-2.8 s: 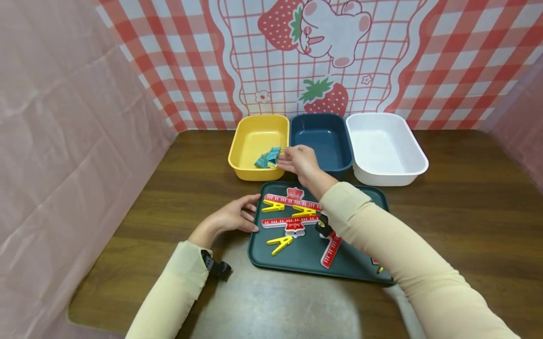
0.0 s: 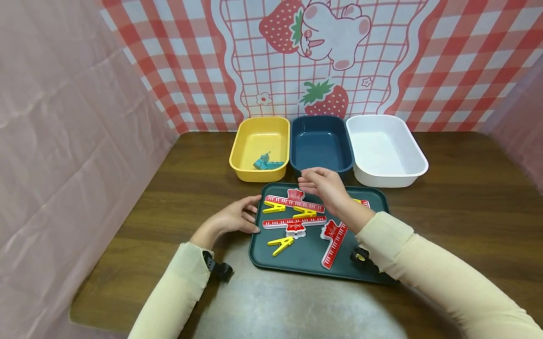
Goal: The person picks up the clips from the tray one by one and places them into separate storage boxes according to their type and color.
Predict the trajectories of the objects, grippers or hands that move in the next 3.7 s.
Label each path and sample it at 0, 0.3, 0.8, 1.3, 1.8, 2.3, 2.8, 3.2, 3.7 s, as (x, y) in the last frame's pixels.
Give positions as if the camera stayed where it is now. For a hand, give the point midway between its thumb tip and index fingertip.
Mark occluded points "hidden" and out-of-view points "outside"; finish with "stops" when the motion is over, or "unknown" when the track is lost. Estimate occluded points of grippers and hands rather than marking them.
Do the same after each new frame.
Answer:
red piano-pattern clip: (366, 204) (366, 204) (366, 204) (366, 204) (366, 204) (366, 204) (366, 204) (370, 234) (371, 228)
right hand: (308, 172) (313, 180) (323, 190) (331, 202) (347, 212) (360, 226) (369, 238) (366, 245) (365, 237)

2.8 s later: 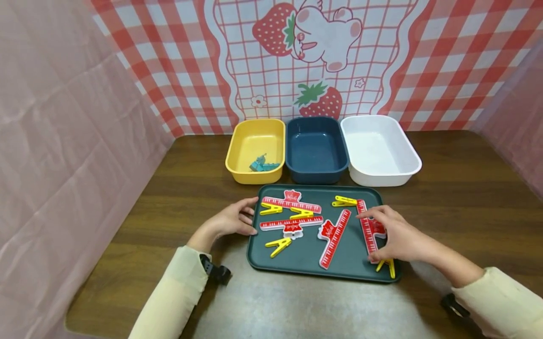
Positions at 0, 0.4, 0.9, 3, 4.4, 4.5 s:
red piano-pattern clip: (367, 231) (366, 232) (366, 226) (346, 183) (330, 158) (328, 159)
right hand: (365, 237) (362, 244) (361, 236) (345, 183) (324, 158) (323, 157)

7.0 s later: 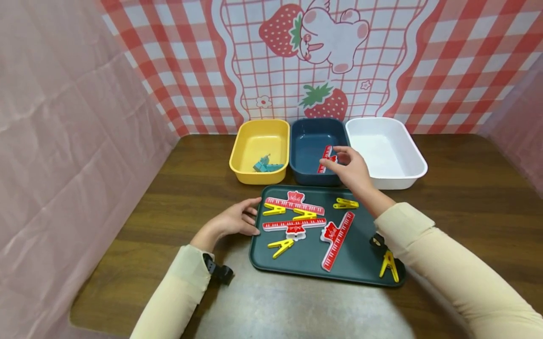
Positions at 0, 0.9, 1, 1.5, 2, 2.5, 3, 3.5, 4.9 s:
red piano-pattern clip: (337, 240) (337, 240) (337, 240) (337, 240) (336, 246) (336, 247) (342, 235) (343, 225) (334, 179)
right hand: (332, 154) (333, 182) (332, 188) (334, 228) (339, 238) (341, 243) (347, 234) (348, 222) (340, 180)

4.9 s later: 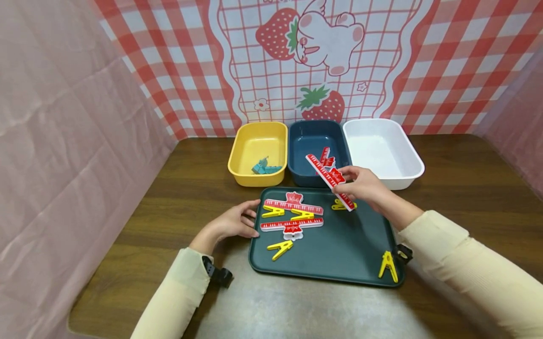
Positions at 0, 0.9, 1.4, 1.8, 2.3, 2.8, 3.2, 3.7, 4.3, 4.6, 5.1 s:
red piano-pattern clip: (332, 180) (325, 156) (325, 144) (324, 138) (301, 155) stops
right hand: (338, 181) (333, 157) (333, 145) (332, 140) (333, 143) (331, 146) (325, 153) (319, 166) (309, 190) (304, 205) (298, 227)

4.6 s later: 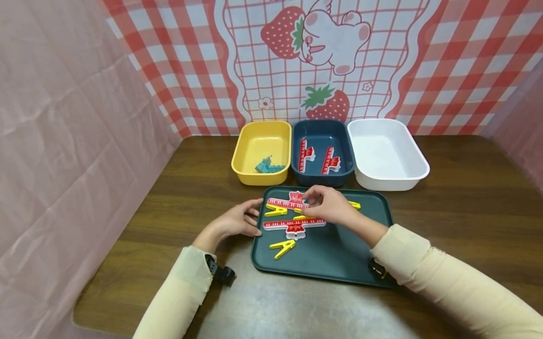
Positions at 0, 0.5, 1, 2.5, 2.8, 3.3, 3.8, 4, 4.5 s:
red piano-pattern clip: (294, 225) (294, 225) (294, 226) (296, 201) (300, 191) (307, 173) (320, 154) (326, 149) (314, 160)
right hand: (308, 205) (302, 226) (299, 230) (300, 204) (302, 192) (310, 175) (323, 157) (329, 150) (332, 145)

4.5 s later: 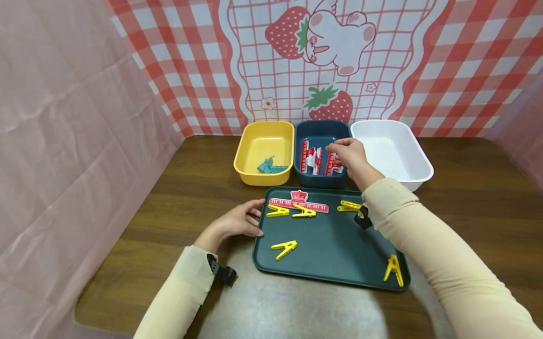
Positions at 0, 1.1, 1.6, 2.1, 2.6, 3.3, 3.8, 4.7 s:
red piano-pattern clip: (299, 202) (299, 202) (299, 202) (301, 203) (302, 204) (300, 203) (302, 193) (320, 163)
right hand: (335, 146) (325, 166) (314, 187) (312, 203) (311, 204) (312, 203) (313, 196) (328, 169)

